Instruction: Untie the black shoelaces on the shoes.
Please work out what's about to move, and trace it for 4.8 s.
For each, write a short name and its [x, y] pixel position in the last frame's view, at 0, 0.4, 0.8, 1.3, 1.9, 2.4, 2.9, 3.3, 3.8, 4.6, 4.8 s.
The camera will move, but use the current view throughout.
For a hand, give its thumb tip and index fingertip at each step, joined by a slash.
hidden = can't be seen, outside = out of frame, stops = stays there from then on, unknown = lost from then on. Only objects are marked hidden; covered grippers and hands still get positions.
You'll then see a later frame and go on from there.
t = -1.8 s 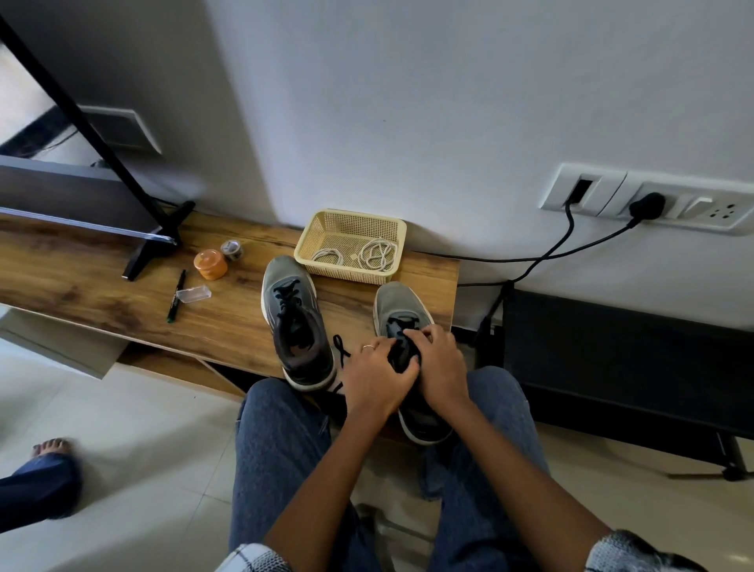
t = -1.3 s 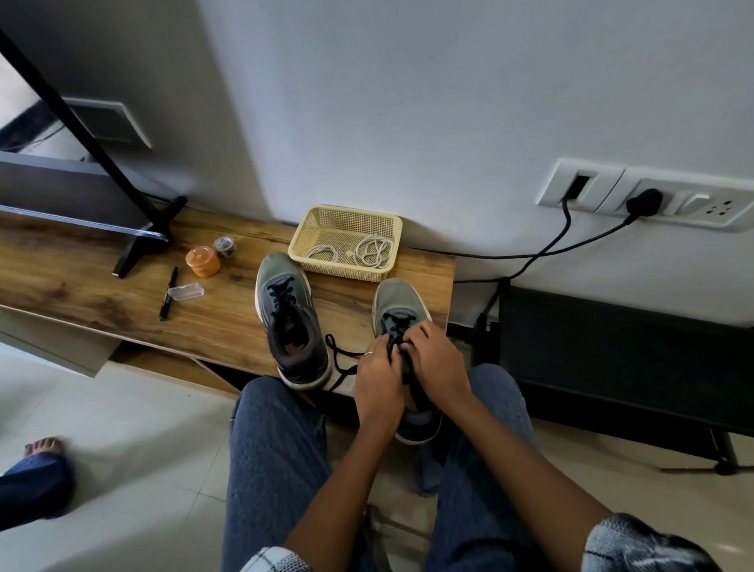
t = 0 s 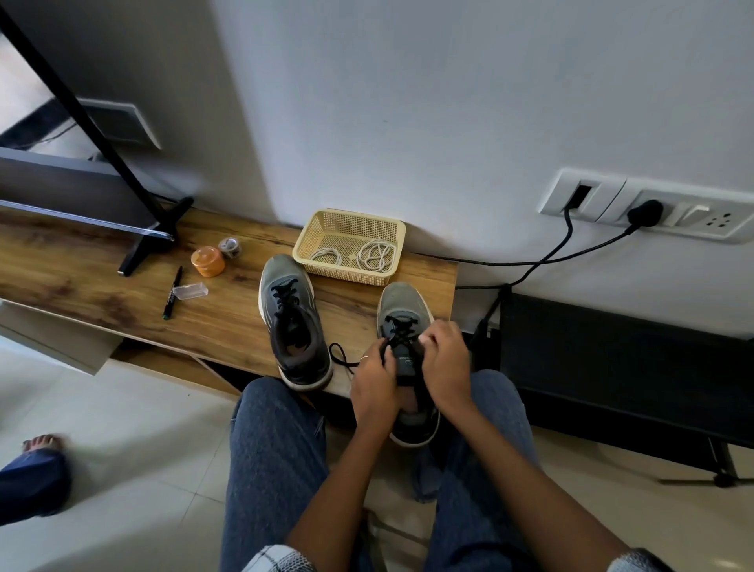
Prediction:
gray sneaker: [408, 364] [405, 362] [407, 364] [405, 364] [405, 364] [404, 364] [398, 362] [398, 363] [384, 359] stops
black shoelace: [402, 335] [404, 335] [396, 333] [404, 339] [392, 334] [398, 334] [399, 335] [387, 335] [401, 331] [385, 324] [385, 325]
left hand: [386, 347]/[384, 338] [387, 345]/[382, 335] [390, 345]/[386, 336] [384, 348]/[380, 337] [388, 345]/[386, 338] [386, 345]/[381, 337] [377, 346]/[373, 335] [382, 346]/[376, 335] [356, 353]/[348, 339] [372, 338]/[377, 319] [376, 358]/[380, 346]
right hand: [429, 335]/[425, 344] [425, 334]/[430, 316] [394, 360]/[397, 356] [445, 350]/[440, 344] [391, 349]/[392, 349] [412, 335]/[407, 342] [427, 326]/[432, 299] [393, 353]/[392, 352] [474, 336]/[476, 334] [384, 343]/[388, 332] [393, 349]/[391, 333]

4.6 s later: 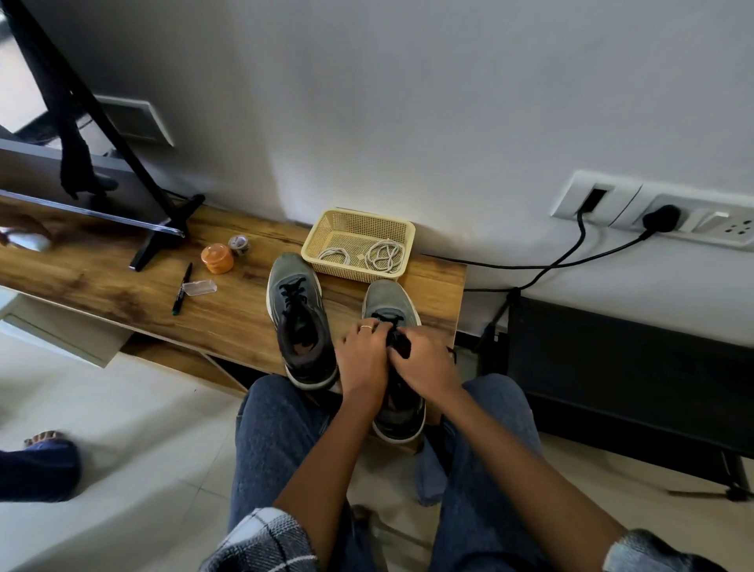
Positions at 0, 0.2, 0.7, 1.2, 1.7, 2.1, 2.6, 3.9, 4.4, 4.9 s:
black shoelace: [392, 326] [393, 326] [392, 329] [398, 320] [392, 326] [396, 325] [394, 319] [399, 322] [374, 331] [392, 326]
left hand: [379, 339]/[385, 320] [383, 359]/[387, 347] [379, 323]/[379, 325] [395, 342]/[395, 334] [373, 317]/[376, 318] [382, 313]/[376, 294] [391, 345]/[394, 346] [392, 328]/[392, 330] [315, 291]/[318, 292] [382, 328]/[361, 306]
right hand: [391, 344]/[396, 334] [400, 351]/[398, 334] [419, 348]/[416, 354] [417, 349]/[411, 352] [422, 348]/[414, 350] [420, 348]/[417, 351] [420, 347]/[413, 347] [422, 350]/[417, 349] [429, 350]/[427, 351] [423, 349]/[421, 343]

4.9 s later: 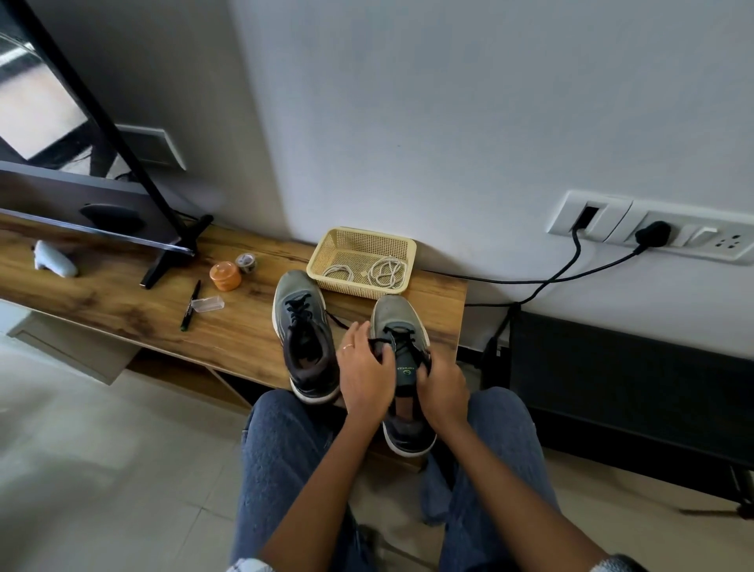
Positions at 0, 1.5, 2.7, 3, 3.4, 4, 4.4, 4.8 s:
black shoelace: [395, 340] [377, 347] [382, 348] [378, 348] [399, 348] [382, 348] [398, 349] [384, 347]
left hand: [385, 342]/[365, 321] [388, 362]/[384, 350] [387, 363]/[381, 352] [384, 363]/[378, 353] [382, 364]/[377, 357] stops
right hand: [425, 362]/[424, 357] [406, 346]/[395, 327] [419, 337]/[415, 307] [396, 350]/[396, 357] [466, 348]/[458, 344] [394, 351]/[395, 358] [456, 352]/[450, 348] [401, 349]/[396, 332]

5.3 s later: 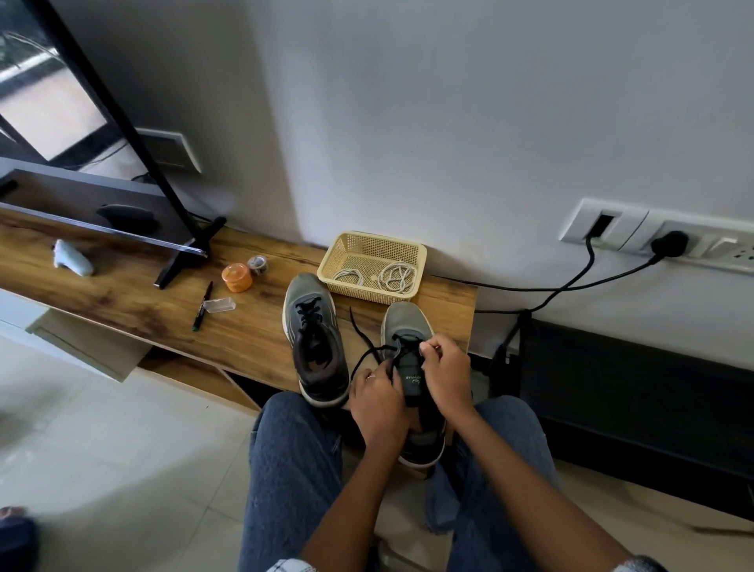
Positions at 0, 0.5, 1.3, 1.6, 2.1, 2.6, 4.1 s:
left hand: [391, 370]/[387, 363] [392, 368]/[379, 349] [396, 373]/[400, 363] [389, 332]/[390, 336] [404, 360]/[409, 335] [405, 352]/[402, 352] [344, 330]/[342, 327]
right hand: [427, 343]/[425, 356] [460, 358]/[476, 346] [420, 366]/[416, 353] [431, 367]/[429, 370] [431, 366]/[427, 368] [431, 368]/[426, 367] [443, 368]/[442, 370]

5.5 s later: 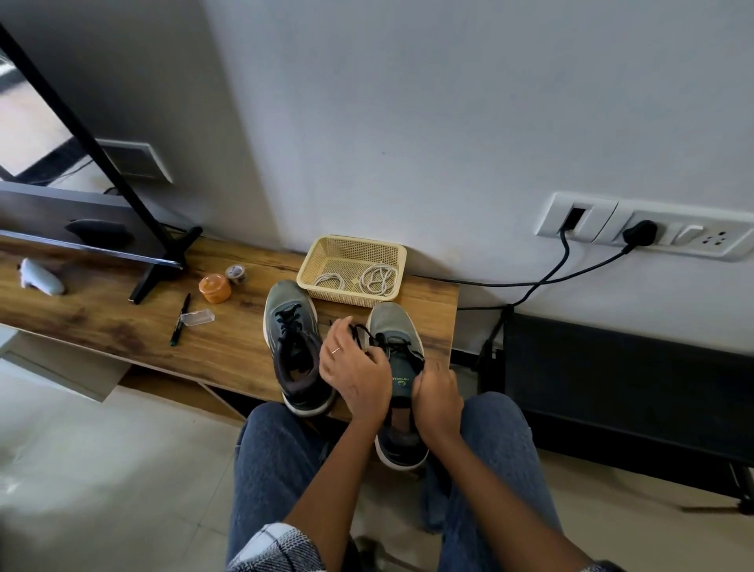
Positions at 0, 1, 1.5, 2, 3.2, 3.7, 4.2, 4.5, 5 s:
black shoelace: [383, 344] [380, 346] [370, 350] [354, 353] [364, 355] [381, 351] [397, 351] [367, 352] [395, 349]
left hand: [370, 350]/[352, 322] [349, 344]/[352, 344] [324, 337]/[306, 330] [381, 362]/[375, 339] [376, 369]/[376, 349] [372, 371]/[371, 344] [370, 376]/[372, 347] [378, 369]/[375, 345] [374, 380]/[377, 347]
right hand: [424, 371]/[423, 373] [419, 372]/[419, 370] [423, 372]/[424, 372] [402, 364]/[401, 348] [403, 346]/[392, 332] [412, 350]/[402, 361] [451, 349]/[453, 337] [385, 358]/[385, 351] [438, 346]/[427, 350]

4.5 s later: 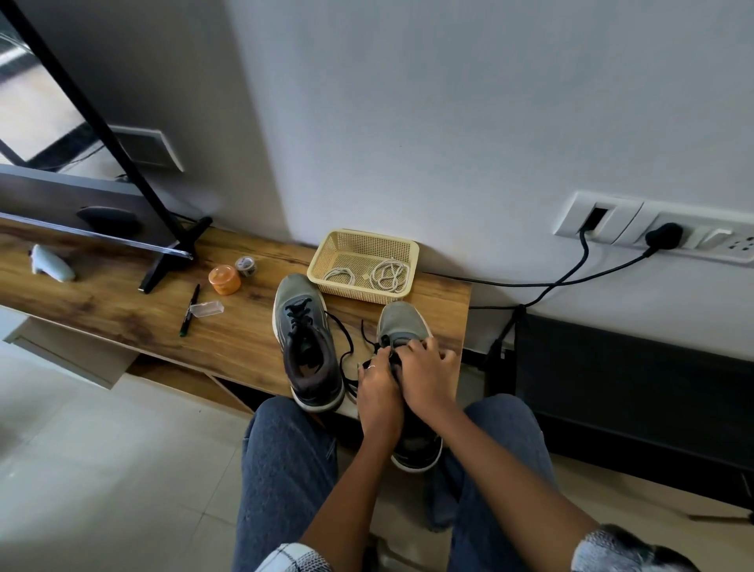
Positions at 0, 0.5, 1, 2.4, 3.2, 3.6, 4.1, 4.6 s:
black shoelace: [378, 349] [408, 348] [409, 349] [427, 342] [417, 342] [415, 343] [416, 339] [406, 333]
left hand: [390, 367]/[387, 343] [385, 378]/[388, 345] [384, 379]/[388, 346] [378, 370]/[376, 339] [407, 348]/[407, 340] [401, 339]/[404, 338] [407, 331]/[404, 330] [389, 328]/[392, 329]
right hand: [397, 356]/[397, 349] [451, 346]/[440, 350] [450, 343]/[451, 321] [506, 330]/[502, 321] [415, 353]/[423, 358] [413, 357]/[420, 377] [430, 356]/[429, 376] [437, 353]/[434, 374]

